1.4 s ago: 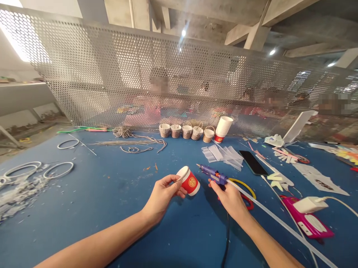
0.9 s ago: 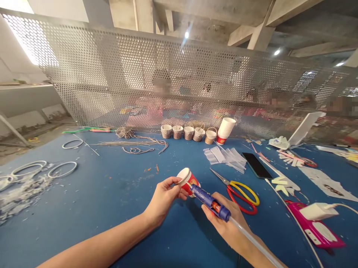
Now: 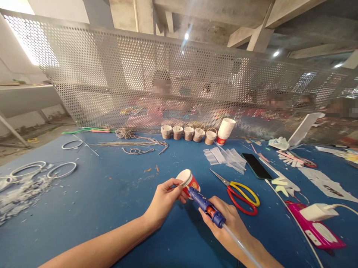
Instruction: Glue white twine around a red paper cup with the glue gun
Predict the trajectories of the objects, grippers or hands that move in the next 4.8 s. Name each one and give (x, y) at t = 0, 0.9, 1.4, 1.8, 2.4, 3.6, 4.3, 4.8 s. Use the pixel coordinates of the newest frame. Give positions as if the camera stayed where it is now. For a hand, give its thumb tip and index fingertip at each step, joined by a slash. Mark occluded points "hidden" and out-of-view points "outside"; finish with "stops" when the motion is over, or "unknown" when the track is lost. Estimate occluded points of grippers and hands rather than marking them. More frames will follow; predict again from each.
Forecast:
red paper cup: (189, 183) (187, 184) (189, 191) (189, 189) (190, 184) (189, 186) (189, 190) (190, 190)
blue hot glue gun: (207, 207) (210, 204) (215, 203) (217, 205) (208, 209) stops

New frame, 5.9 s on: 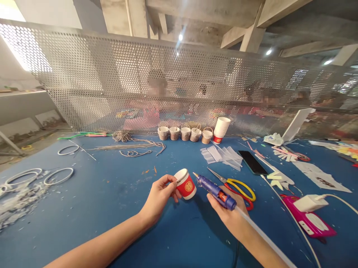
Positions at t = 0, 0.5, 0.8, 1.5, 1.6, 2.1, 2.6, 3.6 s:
red paper cup: (185, 185) (167, 165) (162, 165) (150, 184) (150, 184) (150, 184) (132, 186) hidden
blue hot glue gun: (216, 192) (210, 178) (207, 181) (207, 181) (205, 180) (211, 185) stops
left hand: (178, 182)/(178, 186) (162, 165)/(164, 164) (157, 167)/(162, 162) (133, 174)/(140, 168) (134, 180)/(141, 174) (129, 182)/(135, 174) (116, 191)/(121, 187) unknown
right hand: (210, 195)/(214, 202) (206, 182)/(205, 187) (203, 183)/(201, 181) (203, 185)/(203, 180) (204, 185)/(204, 180) (219, 201)/(222, 192) outside unknown

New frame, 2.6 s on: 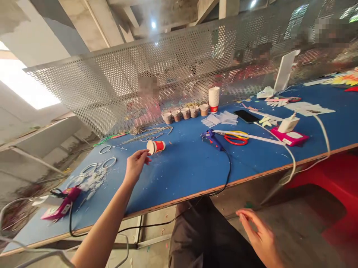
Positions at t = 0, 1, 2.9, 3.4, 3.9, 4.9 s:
red paper cup: (156, 147) hidden (171, 135) stops
blue hot glue gun: (212, 138) (212, 138) (212, 138) (212, 138) (207, 137) (195, 129)

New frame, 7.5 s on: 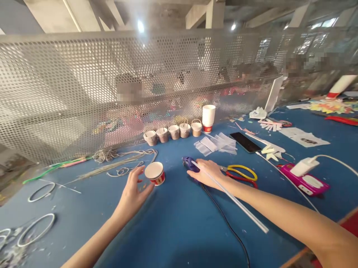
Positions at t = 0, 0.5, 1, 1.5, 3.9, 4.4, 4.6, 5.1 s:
red paper cup: (156, 173) (154, 174) (153, 174) (153, 174) (162, 183) stops
blue hot glue gun: (191, 166) (198, 162) (201, 167) stops
piece of white twine: (123, 171) (123, 171) (123, 171) (123, 171) (123, 171) (132, 170) (137, 169) (141, 195)
red and yellow scissors: (239, 173) (239, 173) (239, 173) (233, 174) (249, 176) stops
left hand: (151, 182)/(147, 168) (156, 181)/(149, 167) (152, 183)/(144, 169) (152, 182)/(143, 169) (160, 196)/(150, 173) (127, 171)/(128, 172) (133, 172)/(133, 175) (133, 201)/(134, 209)
right hand: (190, 171)/(195, 169) (199, 166)/(202, 168) (213, 162)/(214, 164) (226, 166)/(228, 170) (239, 196)/(243, 200) unknown

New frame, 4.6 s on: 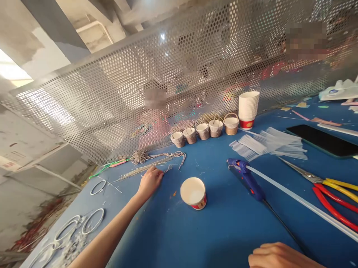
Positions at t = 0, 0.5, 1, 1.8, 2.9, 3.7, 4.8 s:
red paper cup: (194, 194) (194, 194) (194, 194) (194, 194) (194, 194) (208, 206) (216, 224)
piece of white twine: (167, 170) (172, 206) (216, 250) (226, 250) outside outside outside
left hand: (164, 173)/(164, 177) (163, 214)/(165, 223) (214, 260)/(210, 252) (150, 202)/(144, 195) (193, 200)/(192, 191) (200, 204)/(200, 204) (207, 213)/(207, 221)

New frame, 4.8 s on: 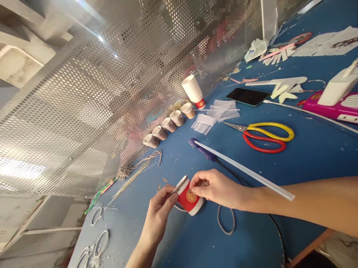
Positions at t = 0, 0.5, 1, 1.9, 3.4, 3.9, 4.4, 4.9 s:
red paper cup: (188, 196) (179, 189) (170, 181) (174, 182) (176, 183) (176, 183) (175, 182) (171, 181)
blue hot glue gun: (202, 150) (202, 150) (202, 150) (194, 173) (195, 185) (195, 188) (200, 144) (208, 150)
left hand: (176, 192)/(180, 197) (166, 187)/(167, 188) (158, 181)/(159, 183) (163, 183)/(166, 184) (168, 184)/(170, 186) (167, 185)/(170, 187) (164, 184)/(167, 186) (161, 183)/(162, 184)
right hand: (192, 191)/(192, 193) (204, 190)/(208, 195) (218, 156)/(219, 157) (194, 181)/(196, 185) (195, 192)/(198, 191) (198, 193)/(199, 192) (196, 151)/(200, 152) (218, 161)/(224, 158)

